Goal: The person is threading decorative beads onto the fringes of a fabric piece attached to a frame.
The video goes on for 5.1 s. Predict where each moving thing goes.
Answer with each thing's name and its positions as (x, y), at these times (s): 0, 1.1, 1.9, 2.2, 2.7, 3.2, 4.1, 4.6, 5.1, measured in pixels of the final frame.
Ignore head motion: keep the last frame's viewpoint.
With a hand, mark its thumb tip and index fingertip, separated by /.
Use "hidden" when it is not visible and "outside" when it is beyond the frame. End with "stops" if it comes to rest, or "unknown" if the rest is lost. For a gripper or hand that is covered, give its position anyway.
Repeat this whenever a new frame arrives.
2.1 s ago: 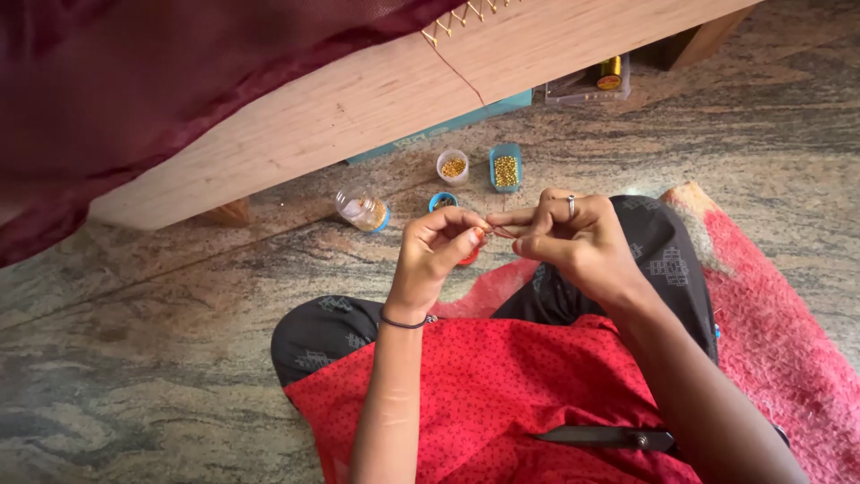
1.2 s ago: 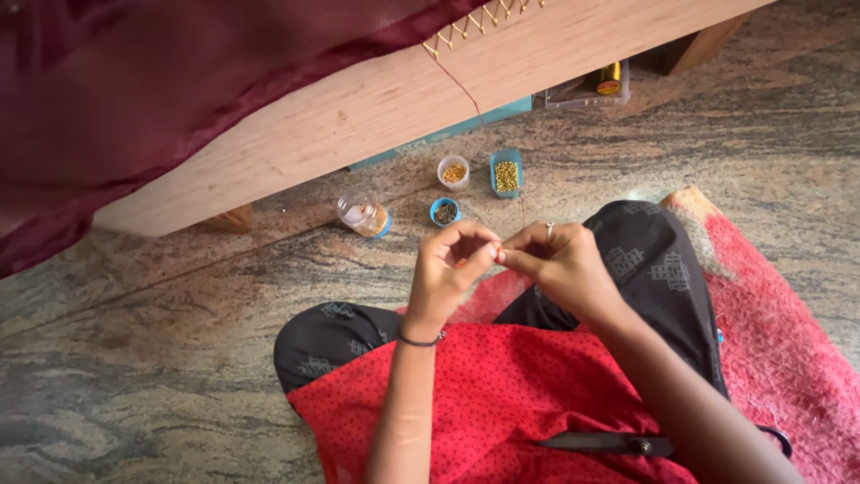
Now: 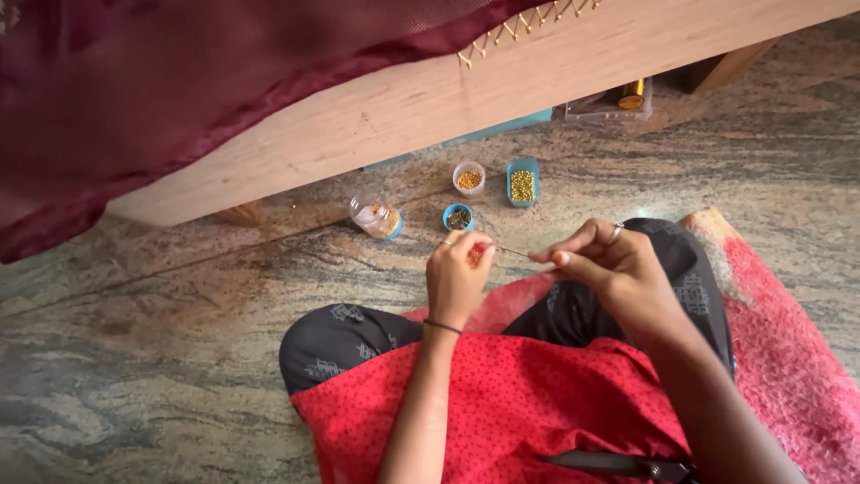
needle with red thread: (532, 255) (574, 275) (570, 264) (583, 259) (575, 225) (560, 227) (549, 216) (524, 226) (534, 241)
gold tube bead: hidden (553, 208) (538, 200) (557, 193) (581, 187) (567, 172) hidden hidden hidden
small round gold bead: hidden hidden hidden hidden hidden hidden hidden (501, 212) (514, 229)
left hand: (491, 246)/(487, 243) (472, 249)/(472, 250) (475, 252)/(475, 254) (516, 219)/(509, 214) (530, 162)/(536, 164) (524, 162)/(523, 171) (522, 232)/(516, 226) (496, 218)/(495, 208) (505, 239)/(512, 227)
right hand: (561, 254)/(558, 258) (592, 285)/(585, 278) (582, 273)/(577, 268) (593, 269)/(589, 267) (585, 240)/(580, 231) (568, 240)/(564, 233) (557, 224)/(550, 204) (538, 237)/(538, 239) (544, 251)/(557, 257)

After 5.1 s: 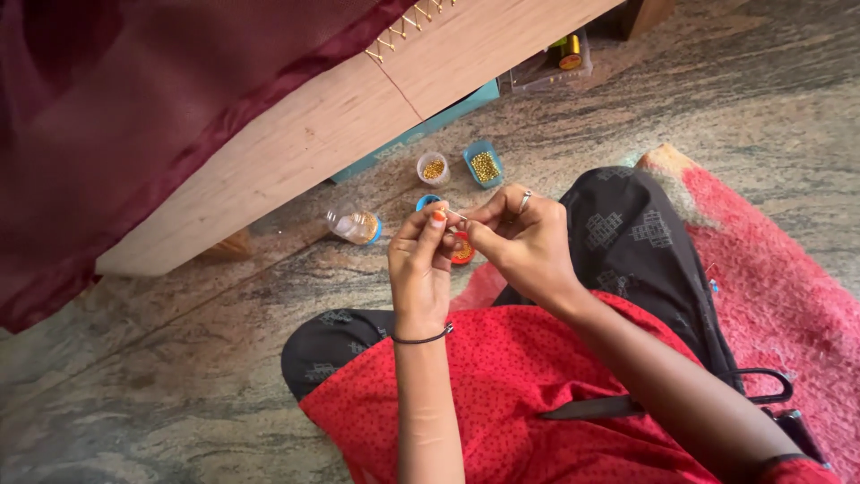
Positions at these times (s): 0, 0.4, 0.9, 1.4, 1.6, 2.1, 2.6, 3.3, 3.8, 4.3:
needle with red thread: (457, 215) (460, 229) (461, 234) (456, 238) (453, 237) (452, 238) (453, 234) (467, 264) (506, 339) (504, 351)
small round gold bead: (442, 208) (447, 222) (450, 229) (459, 240) (459, 238) (458, 239) hidden hidden hidden hidden
left hand: (435, 219)/(440, 207) (440, 230)/(443, 217) (444, 237)/(446, 221) (427, 232)/(428, 213) (429, 232)/(429, 213) (430, 235)/(429, 218) (445, 232)/(421, 200) (402, 189)/(398, 173) (386, 123)/(388, 103) (368, 137)/(370, 112)
right hand: (468, 222)/(481, 225) (468, 231)/(480, 236) (467, 236)/(484, 241) (466, 245)/(471, 243) (465, 243)/(476, 243) (466, 243)/(478, 243) (456, 240)/(451, 235) (480, 265)/(475, 259) (510, 347)/(510, 349) (509, 355)/(513, 358)

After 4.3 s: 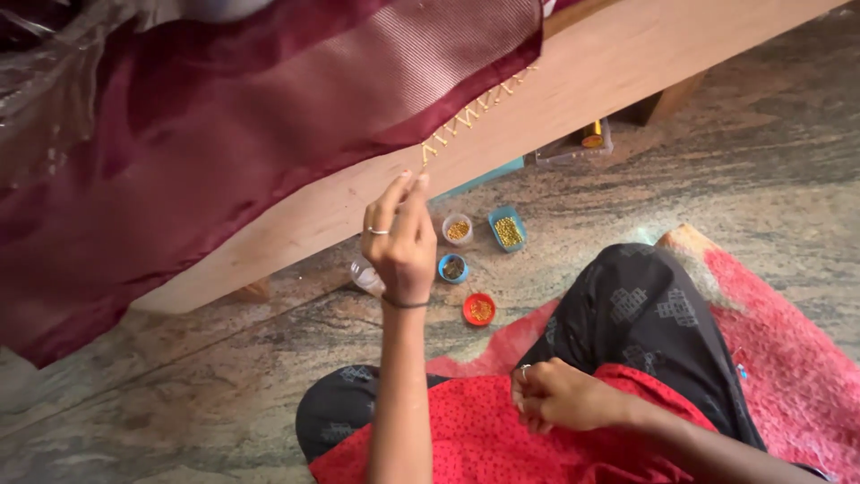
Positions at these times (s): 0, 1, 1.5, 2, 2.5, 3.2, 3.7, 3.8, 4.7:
needle with red thread: (519, 401) (500, 319) (441, 202) (435, 199) (425, 178) (674, 56) (411, 176) (408, 177) (447, 140)
small round gold bead: hidden (428, 179) (433, 179) (430, 181) (412, 183) (388, 185) (400, 183) (403, 182) (425, 166)
left hand: (414, 194)/(420, 174) (424, 189)/(428, 182) (427, 194)/(430, 181) (422, 193)/(424, 181) (412, 197)/(415, 177) (377, 198)/(381, 188) (393, 192)/(396, 181) (395, 191)/(397, 182) (421, 182)/(420, 170)
right hand: (524, 405)/(526, 409) (498, 331)/(499, 338) (452, 208)/(450, 206) (442, 207)/(441, 203) (431, 184)/(422, 160) (692, 41)/(706, 42) (417, 185)/(415, 165) (415, 185)/(411, 169) (449, 140)/(457, 140)

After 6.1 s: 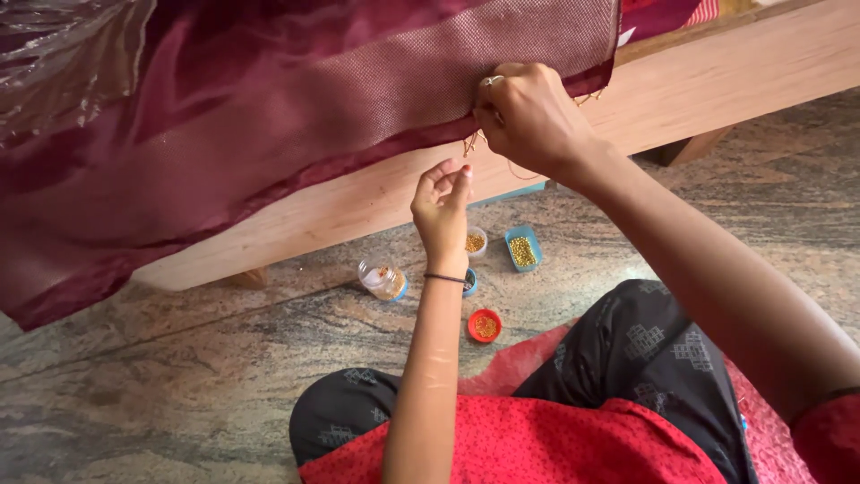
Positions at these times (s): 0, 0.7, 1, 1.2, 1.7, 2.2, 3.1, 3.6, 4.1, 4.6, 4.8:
needle with red thread: (478, 116) (478, 114) (478, 112) (477, 111) (480, 107) (479, 104) (551, 252) (568, 261) (579, 259) (574, 252) (573, 248)
small round gold bead: (465, 155) (470, 154) (471, 160) (467, 160) (470, 156) (475, 151) (483, 131) stops
left hand: (466, 170)/(458, 164) (471, 157)/(469, 158) (470, 162)/(469, 173) (472, 163)/(466, 173) (476, 176)/(470, 176) (475, 155)/(475, 155) (574, 280)/(581, 270) (601, 292)/(601, 288) (495, 284)/(495, 280) (467, 246)/(467, 252) (468, 245)/(469, 249)
right hand: (482, 106)/(491, 109) (482, 105)/(491, 111) (481, 103)/(490, 108) (478, 106)/(486, 109) (482, 100)/(493, 105) (483, 103)/(493, 103) (566, 249)/(554, 237) (585, 264)/(573, 258) (593, 259)/(590, 256) (592, 255)/(593, 242) (590, 253)/(591, 238)

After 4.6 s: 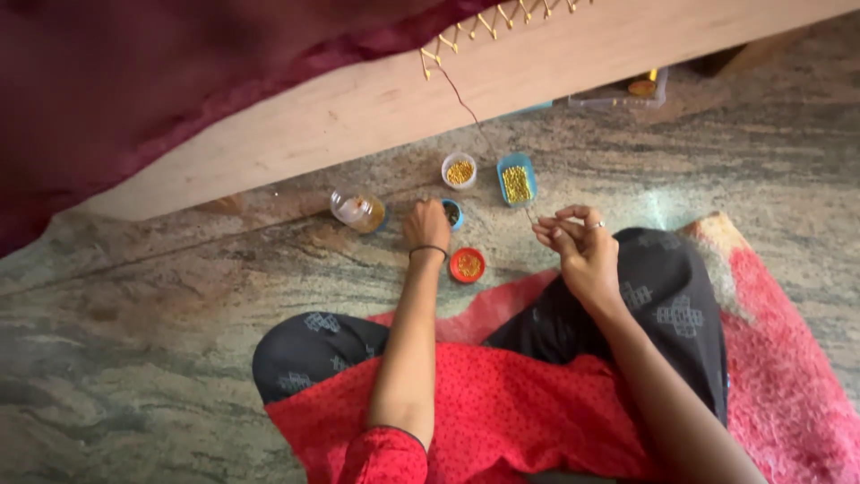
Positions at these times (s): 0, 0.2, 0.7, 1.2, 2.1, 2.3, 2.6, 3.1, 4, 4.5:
needle with red thread: (537, 225) (538, 221) (509, 237) (478, 254) (503, 244) (545, 209) (550, 205) (541, 222) (475, 246) (462, 263)
left hand: (438, 207)/(438, 213) (436, 207)/(438, 210) (456, 222)/(455, 221) (454, 242)/(453, 222) (489, 261)/(482, 228) (479, 228)/(471, 207) (443, 165)/(445, 168) (443, 165)/(442, 163) (446, 238)/(447, 220) (434, 244)/(439, 221)
right hand: (558, 229)/(560, 215) (555, 227)/(558, 211) (514, 244)/(511, 237) (482, 262)/(482, 260) (508, 244)/(504, 241) (576, 199)/(573, 201) (580, 198)/(577, 198) (565, 210)/(559, 211) (483, 256)/(483, 247) (471, 272)/(468, 265)

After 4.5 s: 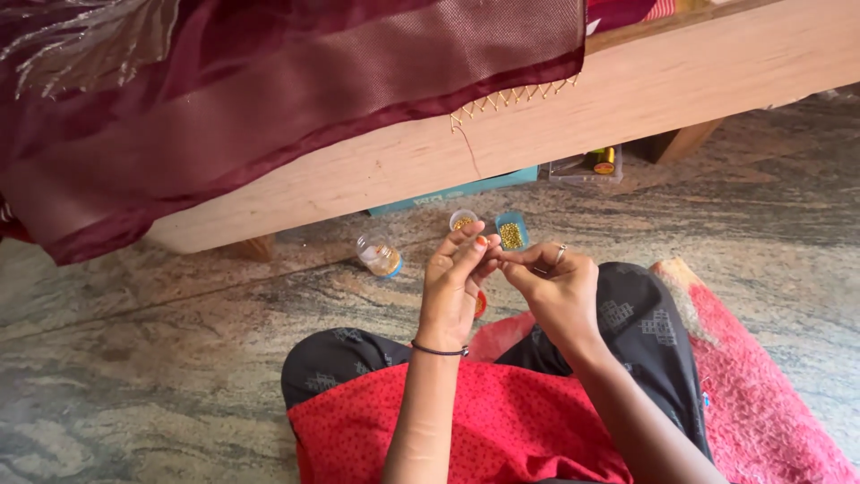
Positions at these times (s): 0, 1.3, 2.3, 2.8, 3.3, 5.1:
needle with red thread: (499, 258) (570, 139) (458, 143) (451, 139) (531, 242) hidden
left hand: (476, 243)/(478, 227) (433, 169)/(431, 164) (437, 130)/(430, 156) (437, 131)/(434, 153) (445, 157)/(449, 158) (461, 144)/(461, 139)
right hand: (507, 264)/(504, 259) (586, 133)/(588, 122) (461, 147)/(459, 145) (455, 147)/(454, 144) (542, 243)/(539, 235) outside/(681, 474)

